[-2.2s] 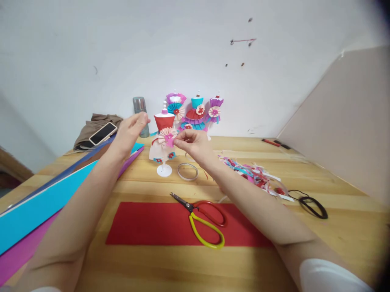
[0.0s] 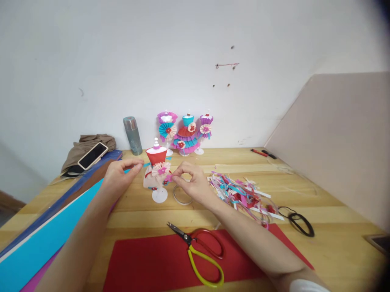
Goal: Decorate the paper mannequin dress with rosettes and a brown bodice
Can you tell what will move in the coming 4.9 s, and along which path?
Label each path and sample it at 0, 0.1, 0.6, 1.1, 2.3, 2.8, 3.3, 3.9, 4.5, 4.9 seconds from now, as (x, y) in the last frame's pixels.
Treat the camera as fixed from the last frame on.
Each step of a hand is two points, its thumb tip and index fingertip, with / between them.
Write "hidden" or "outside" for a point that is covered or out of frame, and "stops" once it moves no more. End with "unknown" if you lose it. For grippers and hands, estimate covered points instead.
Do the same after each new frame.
small pink paper flower: (168, 178) (168, 177) (166, 183) (172, 210) (177, 174) (174, 178) (177, 178) (169, 171) (165, 171) (164, 170)
left hand: (144, 164)/(144, 164) (145, 164)/(145, 163) (148, 169)/(147, 161) (159, 175)/(158, 157) (150, 175)/(145, 179) (151, 177)/(149, 183) (141, 180)/(135, 189) (150, 163)/(150, 158) (147, 157)/(148, 154) (151, 161)/(146, 149)
right hand: (172, 175)/(174, 181) (172, 176)/(174, 181) (170, 180)/(172, 184) (174, 205)/(174, 211) (177, 174)/(183, 174) (174, 177)/(179, 177) (176, 176)/(180, 176) (171, 171)/(173, 173) (168, 169)/(169, 172) (168, 169)/(169, 172)

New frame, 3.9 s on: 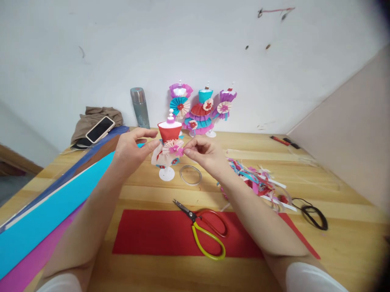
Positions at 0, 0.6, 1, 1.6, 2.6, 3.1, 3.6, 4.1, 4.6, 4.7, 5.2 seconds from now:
left hand: (159, 140)/(159, 135) (156, 134)/(157, 130) (161, 138)/(155, 125) (178, 153)/(156, 117) (178, 148)/(158, 116) stops
right hand: (182, 151)/(184, 153) (178, 149)/(180, 152) (179, 148)/(179, 151) (179, 147)/(179, 151) (180, 144)/(181, 150) (182, 145)/(183, 149) (179, 146)/(183, 151) (178, 146)/(183, 152) (174, 149)/(181, 153) (175, 149)/(181, 153) (179, 143)/(183, 151)

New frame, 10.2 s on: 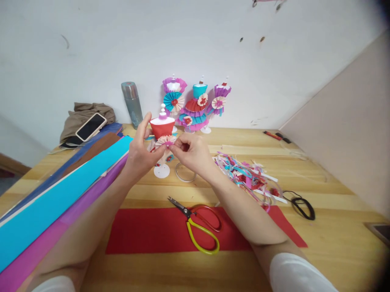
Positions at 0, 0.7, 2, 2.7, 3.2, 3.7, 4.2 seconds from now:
left hand: (170, 145)/(151, 113) (171, 144)/(152, 113) (171, 144)/(154, 114) (171, 146)/(153, 114) (169, 148)/(152, 111) (161, 150)/(158, 125) (167, 146)/(164, 136)

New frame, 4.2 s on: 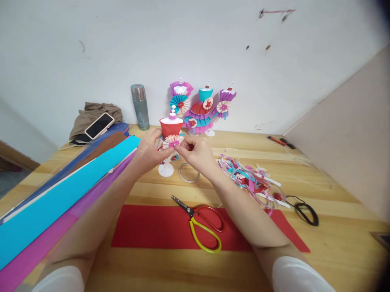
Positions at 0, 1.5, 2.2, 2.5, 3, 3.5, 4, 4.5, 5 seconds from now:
left hand: (174, 145)/(171, 136) (173, 145)/(171, 139) (175, 147)/(170, 128) (173, 146)/(168, 127) (174, 140)/(172, 128) (177, 116)/(175, 112) (161, 123)/(164, 119) (164, 123)/(164, 122) (164, 123)/(165, 118)
right hand: (176, 146)/(184, 152) (179, 144)/(184, 152) (182, 144)/(189, 151) (188, 142)/(200, 151) (188, 136)/(186, 137) (188, 141)/(186, 144) (179, 124)/(175, 114) (175, 125)/(171, 124) (178, 124)/(172, 122)

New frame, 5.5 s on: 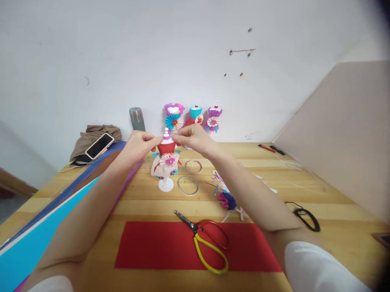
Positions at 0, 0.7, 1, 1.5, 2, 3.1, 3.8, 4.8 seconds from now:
left hand: (164, 138)/(156, 151) (163, 135)/(156, 145) (163, 136)/(156, 145) (166, 133)/(155, 146) (163, 136)/(161, 141) (163, 137)/(162, 138) stops

